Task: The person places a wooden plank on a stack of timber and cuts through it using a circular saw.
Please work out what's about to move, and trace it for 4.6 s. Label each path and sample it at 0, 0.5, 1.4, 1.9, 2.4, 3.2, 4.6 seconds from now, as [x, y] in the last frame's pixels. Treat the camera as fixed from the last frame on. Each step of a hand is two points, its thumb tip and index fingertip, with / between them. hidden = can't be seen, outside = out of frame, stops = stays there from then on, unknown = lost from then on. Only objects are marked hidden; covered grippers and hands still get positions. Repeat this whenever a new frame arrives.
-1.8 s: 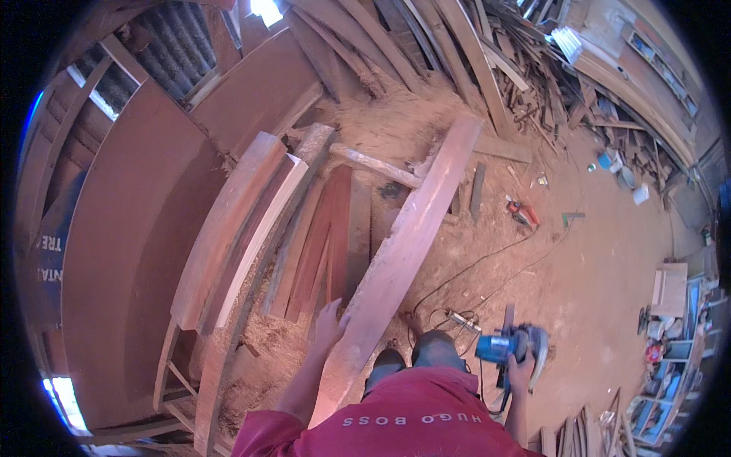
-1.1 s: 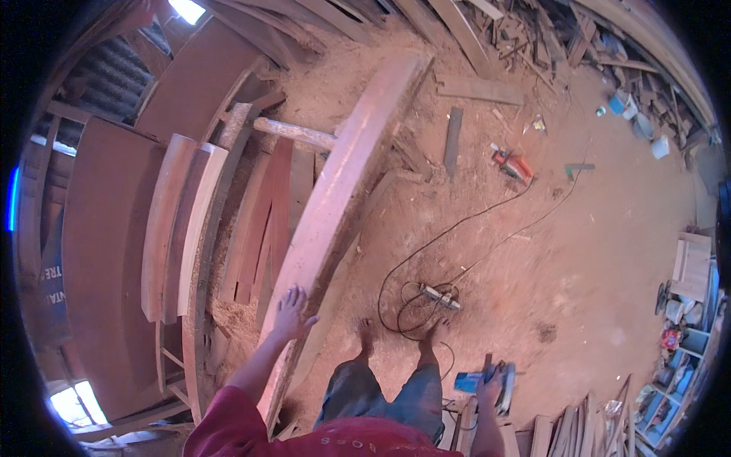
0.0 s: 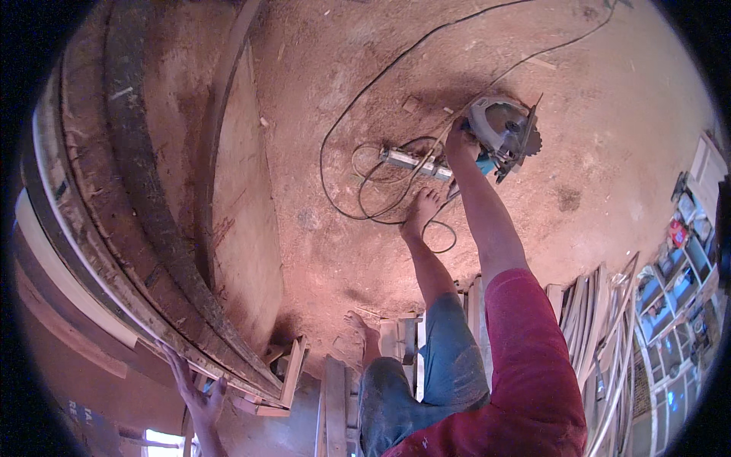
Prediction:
blue and silver circular saw: [500, 135] [482, 121] stops
thick pale pink wooden plank: hidden hidden [270, 400] [270, 400] [266, 401] [273, 397] [269, 422]
thin wooden offcut strip: hidden hidden [248, 392] [248, 392] [249, 392] [253, 386] [253, 417]
left hand: [221, 380]/[170, 347] [218, 382]/[168, 344] [328, 395]/[326, 378] [327, 401]/[335, 392] [271, 403]/[275, 387] [279, 398]/[288, 386] [284, 418]/[270, 399]
right hand: [454, 134]/[464, 119] [417, 146]/[423, 135] [463, 340]/[465, 321] [228, 371]/[226, 360] [238, 386]/[237, 371] [242, 381]/[246, 365] [246, 414]/[244, 399]

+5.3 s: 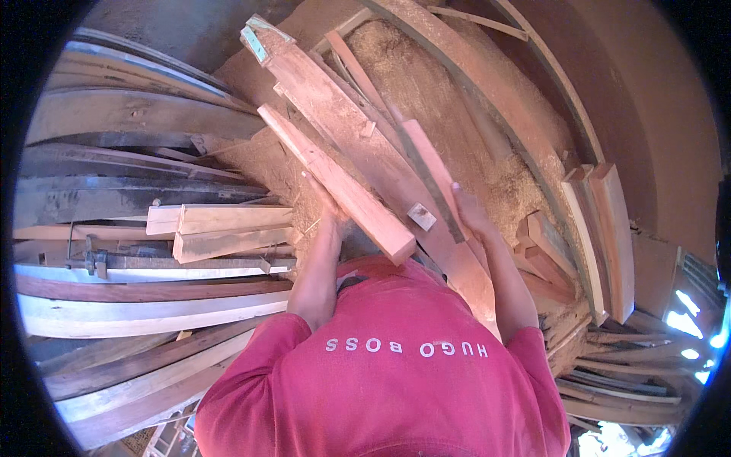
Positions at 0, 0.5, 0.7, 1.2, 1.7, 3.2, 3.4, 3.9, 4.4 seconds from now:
thick pale pink wooden plank: [339, 186] [332, 172] [365, 165] [515, 170] [507, 269] [618, 239] stops
thin wooden offcut strip: [434, 179] [480, 263] [474, 293] [434, 353] [388, 361] hidden hidden hidden hidden
left hand: [300, 171]/[339, 162] [307, 160]/[328, 150] [349, 162]/[363, 156] [479, 216]/[468, 195] [490, 269]/[476, 254] [486, 317]/[478, 311] [444, 299]/[433, 293] [343, 262]/[338, 262] [318, 309]/[313, 310]
right hand: [454, 191]/[448, 198] [481, 280]/[470, 286] [471, 309]/[458, 312] [422, 363]/[411, 359] [374, 363]/[358, 354] [544, 403]/[545, 404] [486, 340]/[493, 337] [472, 318]/[475, 309] [476, 214]/[481, 203]

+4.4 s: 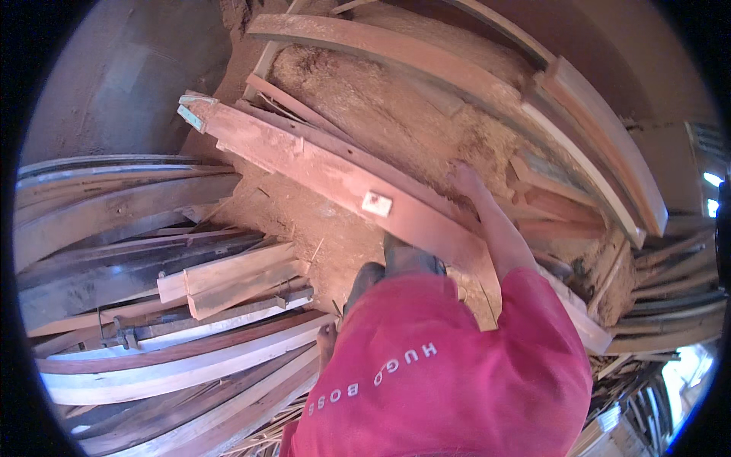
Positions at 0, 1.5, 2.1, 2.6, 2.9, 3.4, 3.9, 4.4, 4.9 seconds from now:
wide reddish wooden plank: [428, 97] [427, 115] [408, 168] [327, 122] [270, 55] [358, 81] [308, 191] [271, 171] [263, 163]
left hand: [332, 322]/[329, 325] [322, 182]/[327, 183] [408, 137]/[427, 170] [327, 113]/[352, 124] [278, 59]/[270, 49] [300, 152]/[293, 107] [299, 215]/[322, 174] [258, 185]/[282, 150] [249, 179]/[269, 143]
right hand: [447, 175]/[448, 162] [461, 156]/[435, 170] [427, 234]/[426, 246] [382, 271]/[407, 240] [398, 239]/[408, 226] [519, 236]/[512, 220] [448, 257]/[444, 256] [381, 237]/[383, 239] [362, 220]/[367, 224]

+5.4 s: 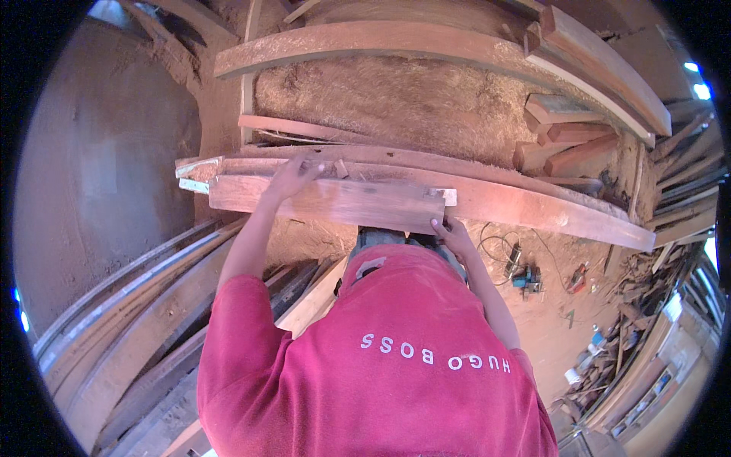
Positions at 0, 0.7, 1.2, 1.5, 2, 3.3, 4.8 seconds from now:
wide reddish wooden plank: [328, 201] [331, 195] [329, 189] [329, 185] [328, 186] [318, 192] [318, 192]
small square wooden block: [449, 197] [449, 197] [444, 197] [441, 198] [437, 199] [424, 192] [424, 192]
left hand: [321, 176]/[311, 156] [389, 222]/[405, 175] [382, 215]/[396, 167] [381, 214]/[396, 167] [380, 215]/[394, 169] [482, 232]/[478, 219] [595, 238]/[610, 225]
right hand: [432, 220]/[433, 217] [428, 211]/[429, 205] [444, 204]/[447, 183] [444, 202]/[444, 189] [441, 202]/[438, 191] [476, 311]/[477, 305] [513, 255]/[517, 259]

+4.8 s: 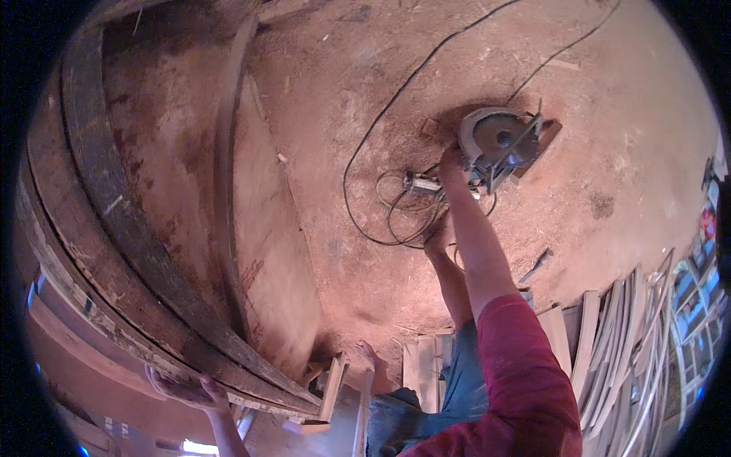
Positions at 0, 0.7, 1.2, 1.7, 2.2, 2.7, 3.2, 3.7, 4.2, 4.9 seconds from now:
blue and silver circular saw: [499, 146] [595, 265] [538, 435] outside outside [286, 453] [289, 450] [289, 448] [289, 445] [292, 441]
left hand: [204, 374]/[150, 367] [221, 377]/[180, 352] [377, 407]/[369, 392] [353, 455]/[350, 447] outside [308, 449]/[306, 453] [308, 448]/[306, 450] [308, 447]/[307, 450] [310, 447]/[306, 450] [313, 444]/[309, 446]
right hand: [446, 155]/[458, 139] [609, 288]/[612, 274] outside outside outside outside/[288, 447] outside/[288, 448] outside/[289, 447] [297, 455]/[290, 445] [302, 455]/[294, 445]

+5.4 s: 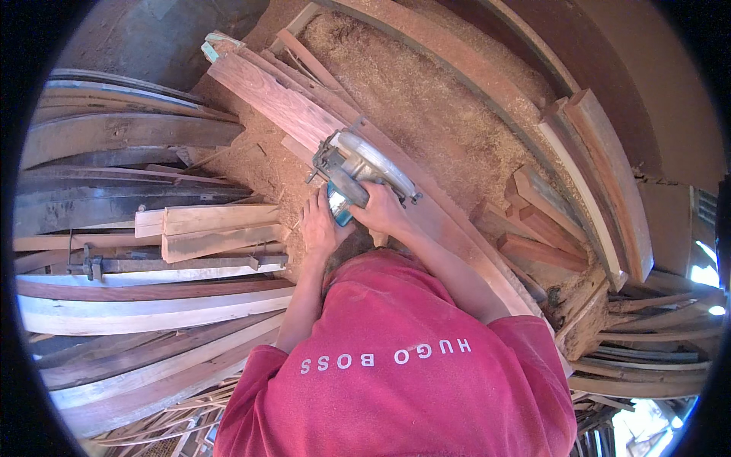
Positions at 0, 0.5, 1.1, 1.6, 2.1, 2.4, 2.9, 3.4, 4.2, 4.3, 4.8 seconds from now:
blue and silver circular saw: [359, 177] [357, 172] [354, 167] [355, 170] [355, 170] [353, 169] [349, 165] [342, 159] [339, 152] [341, 152] [352, 155]
left hand: [348, 223]/[324, 185] [343, 217]/[320, 180] [342, 212]/[317, 177] [339, 213]/[315, 175] [337, 212]/[314, 174] [336, 211]/[313, 174] [334, 204]/[309, 173] [325, 198]/[306, 173] [322, 189]/[305, 163] [324, 188]/[306, 163] [334, 193]/[312, 163]
right hand: [350, 207]/[357, 185] [345, 200]/[351, 181] [340, 198]/[346, 181] [337, 196]/[344, 181] [337, 195]/[343, 182] [336, 196]/[341, 180] [330, 192]/[335, 179] [322, 185]/[326, 175] [316, 177]/[321, 164] [317, 177]/[322, 164] [332, 182]/[338, 168]

